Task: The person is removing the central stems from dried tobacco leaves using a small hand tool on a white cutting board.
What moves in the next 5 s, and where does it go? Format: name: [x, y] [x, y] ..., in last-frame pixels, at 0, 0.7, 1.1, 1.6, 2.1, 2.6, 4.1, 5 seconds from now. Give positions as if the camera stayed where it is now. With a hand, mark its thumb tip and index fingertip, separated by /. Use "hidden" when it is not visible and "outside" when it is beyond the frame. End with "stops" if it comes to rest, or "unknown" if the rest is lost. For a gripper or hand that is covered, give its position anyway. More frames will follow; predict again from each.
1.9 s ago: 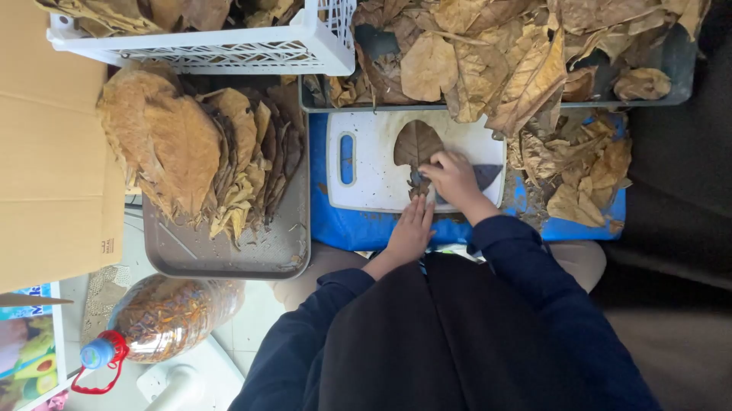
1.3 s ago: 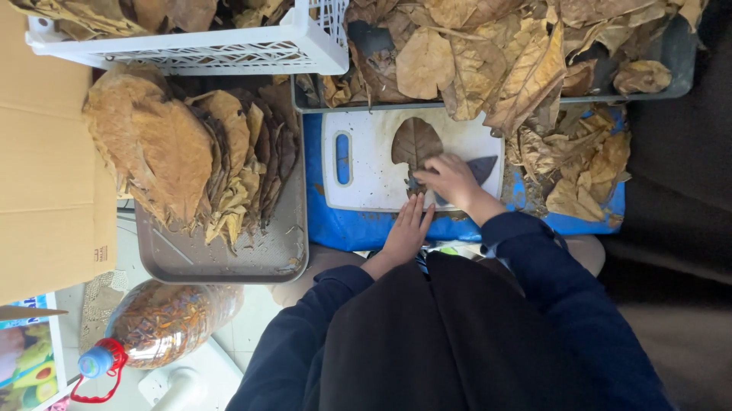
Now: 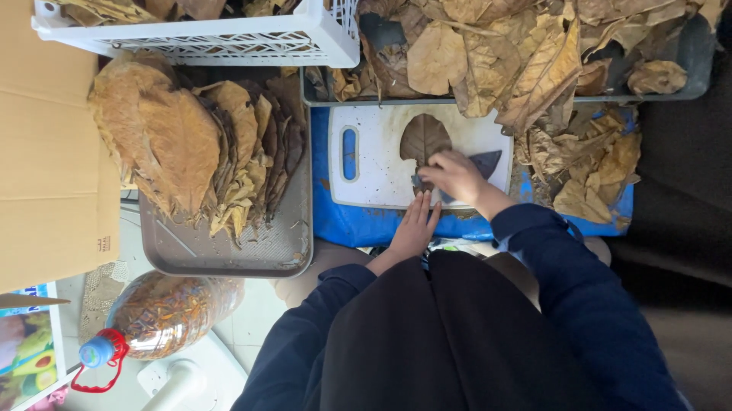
blue-grey cloth: [469, 169] [466, 151] [462, 147] [464, 133] [461, 132] [465, 157] [475, 184] [473, 183]
brown leaf with torn edge: [424, 143] [421, 141] [421, 146] [424, 150] [423, 152] [423, 141] [434, 145] [179, 137]
left hand: [429, 225]/[439, 202] [430, 225]/[440, 201] [429, 223]/[440, 201] [426, 222]/[440, 201] [429, 223]/[440, 202] [428, 224]/[438, 201] [418, 138]/[411, 138] [329, 105]/[318, 102]
right hand: [422, 177]/[420, 173] [417, 157]/[420, 149] [422, 142]/[420, 134] [432, 114]/[434, 108] [411, 139]/[412, 129] [415, 172]/[426, 164] [470, 168]/[474, 159] [473, 174]/[474, 163]

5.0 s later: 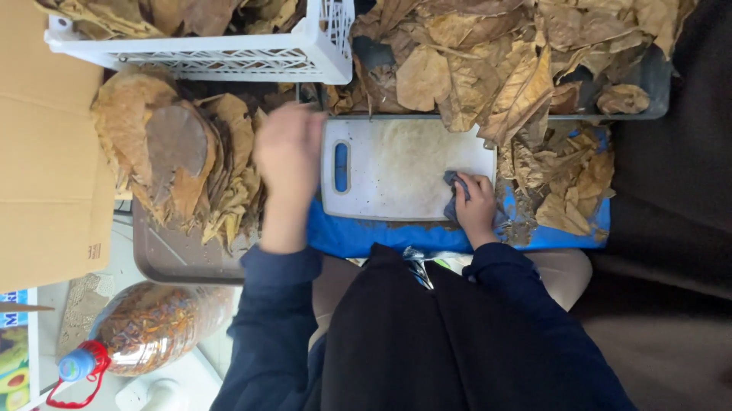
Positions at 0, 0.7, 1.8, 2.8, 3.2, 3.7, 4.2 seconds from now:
blue-grey cloth: [457, 194] [463, 196] [464, 196] [465, 186] [457, 179] [455, 159] [452, 167]
left hand: [319, 116]/[309, 113] [498, 21]/[496, 10] [423, 206]/[422, 202] [427, 236]/[428, 208] stops
right hand: [458, 185]/[459, 175] [463, 183]/[463, 174] [465, 182]/[470, 172] [420, 183]/[421, 178] [430, 163]/[431, 153] [421, 138]/[422, 133] [409, 157]/[413, 151]

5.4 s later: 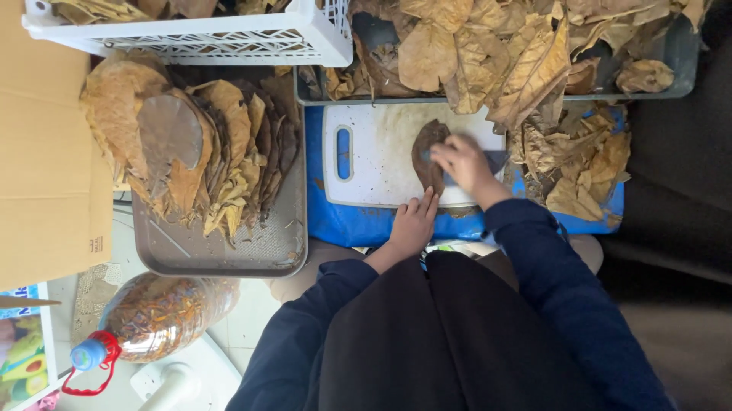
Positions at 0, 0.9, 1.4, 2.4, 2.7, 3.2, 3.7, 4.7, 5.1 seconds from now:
blue-grey cloth: [474, 162] [464, 152] [478, 171] [467, 157] [465, 150] [468, 168] [461, 167] [449, 141] [462, 161]
small oval brown leaf: [429, 155] [434, 142] [440, 139] [421, 142] [420, 143] [423, 142] [418, 145] stops
left hand: [430, 215]/[438, 193] [445, 187]/[437, 175] [421, 158]/[418, 158] [425, 205]/[418, 178] [425, 207]/[419, 179] [426, 211]/[422, 183] [423, 208]/[419, 184] [416, 211]/[420, 189] [415, 209]/[419, 187]
right hand: [431, 156]/[434, 148] [460, 132]/[465, 123] [478, 154]/[483, 146] [435, 140]/[438, 130] [420, 134]/[425, 128] [421, 163]/[422, 158] [422, 156]/[423, 145] [404, 127]/[408, 122] [414, 161]/[415, 154]

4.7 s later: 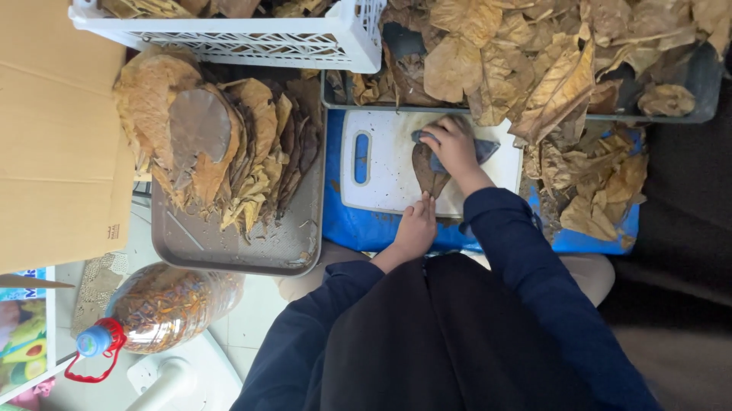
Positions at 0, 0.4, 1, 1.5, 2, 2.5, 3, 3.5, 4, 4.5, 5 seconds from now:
blue-grey cloth: [464, 150] [478, 169] [477, 170] [474, 173] [463, 150] [471, 139] [479, 156] [470, 171] [473, 170] [470, 138] [467, 137]
right hand: [420, 135]/[424, 130] [429, 168]/[430, 162] [428, 172]/[429, 168] [428, 174]/[427, 164] [429, 135]/[431, 126] [437, 122]/[439, 114] [432, 151]/[434, 145] [421, 180]/[419, 175] [429, 163]/[430, 154] [442, 118]/[447, 116] [428, 128]/[432, 121]

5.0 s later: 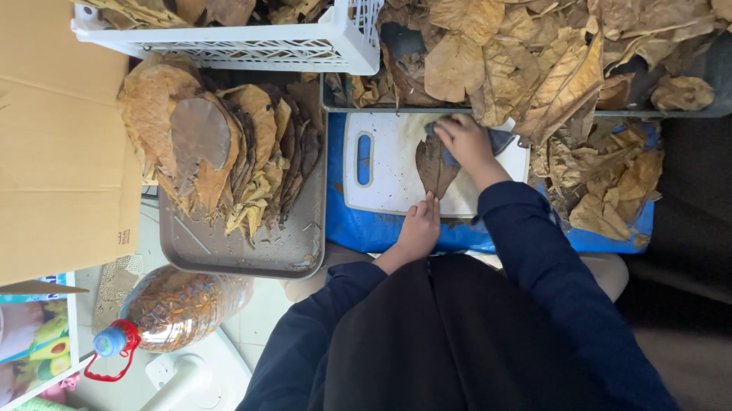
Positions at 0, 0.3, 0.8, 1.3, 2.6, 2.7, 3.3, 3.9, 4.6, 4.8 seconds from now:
blue-grey cloth: [475, 139] [479, 162] [472, 143] [473, 141] [486, 188] [489, 171] [492, 162] [495, 163] [487, 186] [484, 183]
small oval brown leaf: [437, 162] [435, 157] [437, 162] [438, 162] [447, 156] [442, 162] [442, 164] [445, 165] [453, 165] [410, 165]
left hand: [432, 216]/[439, 197] [432, 216]/[439, 198] [434, 215]/[440, 196] [434, 208]/[440, 196] [444, 225]/[441, 204] [445, 226]/[438, 205] [445, 231]/[437, 218] [440, 226]/[436, 220] [430, 172]/[426, 172] [388, 175]/[382, 171]
right hand: [435, 129]/[439, 123] [431, 165]/[432, 158] [439, 129]/[442, 122] [443, 120]/[446, 115] [436, 178]/[438, 170] [444, 156]/[448, 149] [441, 154]/[444, 149] [448, 149]/[451, 143] [484, 166]/[487, 159] [484, 166]/[487, 160]

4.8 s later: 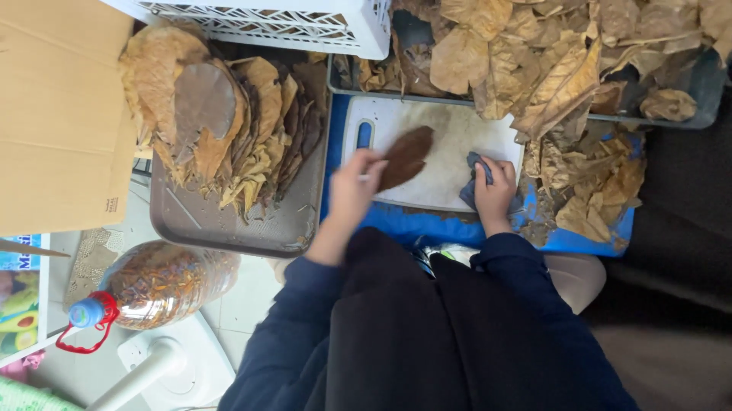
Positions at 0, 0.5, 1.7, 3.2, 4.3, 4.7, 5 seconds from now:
blue-grey cloth: [476, 179] [475, 180] [488, 180] [479, 152] [474, 159] [469, 178] [473, 151]
small oval brown leaf: [405, 158] [206, 100] [198, 119] stops
dark brown tapered leaf: hidden hidden [448, 183] [435, 162] [431, 162] [435, 157] [433, 163]
left hand: [385, 164]/[379, 159] [218, 112]/[208, 100] [411, 188]/[413, 186] [433, 216]/[430, 210] stops
right hand: [477, 163]/[481, 157] [475, 164]/[478, 158] [482, 166]/[486, 159] [449, 132]/[456, 125] [425, 154]/[430, 149] [425, 175]/[425, 170] [437, 134]/[441, 130]

